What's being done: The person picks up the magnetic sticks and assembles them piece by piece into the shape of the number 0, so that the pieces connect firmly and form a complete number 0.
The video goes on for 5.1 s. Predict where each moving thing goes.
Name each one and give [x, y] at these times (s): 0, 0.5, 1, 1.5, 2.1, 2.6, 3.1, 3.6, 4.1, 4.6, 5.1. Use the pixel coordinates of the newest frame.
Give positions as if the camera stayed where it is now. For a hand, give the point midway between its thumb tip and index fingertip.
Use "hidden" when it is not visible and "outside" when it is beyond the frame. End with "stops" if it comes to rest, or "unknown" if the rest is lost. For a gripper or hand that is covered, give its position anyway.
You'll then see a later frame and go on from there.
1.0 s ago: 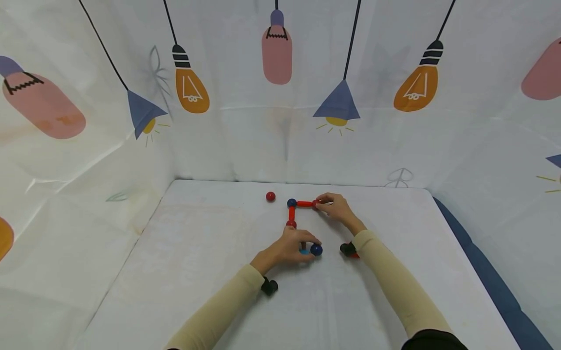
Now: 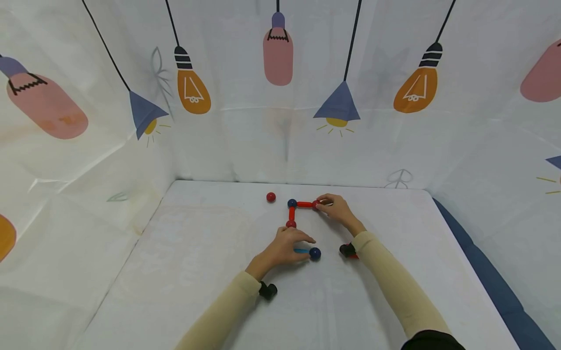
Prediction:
red magnetic stick: hidden hidden hidden [354, 247] [353, 247] [347, 243] [330, 234] [321, 234] [318, 238] stops
left hand: [314, 252] [293, 249] [289, 254] stops
right hand: [319, 204] [319, 204] [319, 205] [339, 216] [351, 249] [346, 245] [327, 233] [320, 232] [319, 236] [319, 239] [319, 251]

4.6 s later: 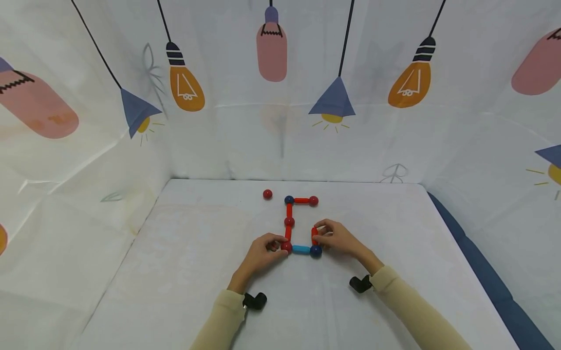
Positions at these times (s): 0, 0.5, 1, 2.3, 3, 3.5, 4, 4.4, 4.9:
red magnetic ball: [267, 194] [267, 194] [267, 194] [268, 194] [275, 195] [297, 198] [310, 213] [313, 221] [313, 222]
left hand: [288, 249] [287, 250] [285, 245] [268, 194] [275, 195] [299, 200] [312, 215] [315, 222] [315, 224]
right hand: [316, 235] [316, 246] [315, 253] stops

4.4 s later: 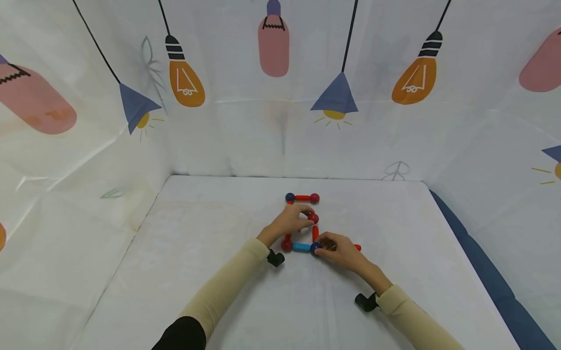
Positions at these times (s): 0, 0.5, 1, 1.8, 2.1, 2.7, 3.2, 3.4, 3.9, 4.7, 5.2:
red magnetic stick: [356, 247] [356, 247] [356, 247] [356, 247] [354, 247] [351, 247] [348, 241] [338, 231] [327, 215] [315, 211] [315, 213]
left hand: [316, 221] [316, 223] [312, 219] [291, 221] stops
right hand: [317, 251] [317, 251] [316, 251] [317, 250] [328, 245] [349, 246] [346, 245] [336, 234] [327, 211] [319, 206] [318, 207]

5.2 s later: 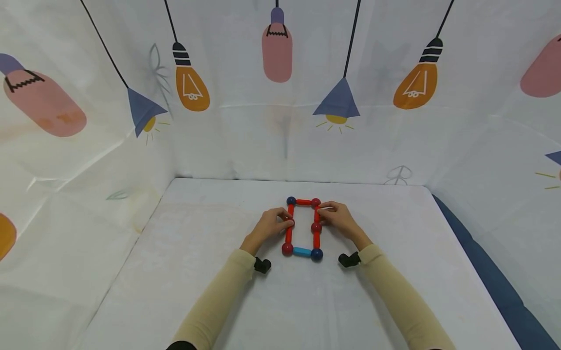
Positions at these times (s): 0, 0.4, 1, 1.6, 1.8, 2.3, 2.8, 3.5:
dark blue magnetic ball: [316, 255] [316, 254] [318, 252] [319, 250] [320, 251] [323, 248] [316, 241] [314, 234]
red magnetic ball: [316, 228] [316, 228] [315, 226] [315, 225] [316, 225] [320, 223] [315, 217] [314, 210]
red magnetic stick: [316, 241] [316, 241] [317, 238] [317, 237] [318, 237] [322, 235] [316, 229] [314, 221]
red magnetic stick: [317, 216] [317, 216] [315, 214] [314, 212] [315, 212] [318, 210] [315, 205] [313, 200]
red and blue magnetic stick assembly: [290, 224] [290, 223] [290, 223] [290, 224] [291, 223] [294, 223] [290, 216] [289, 210]
left hand: [293, 223] [293, 223] [292, 223] [291, 222] [292, 223] [295, 223] [291, 216] [289, 209]
right hand: [320, 210] [320, 212] [319, 211] [317, 220] [317, 221] [321, 220] [317, 215] [315, 208]

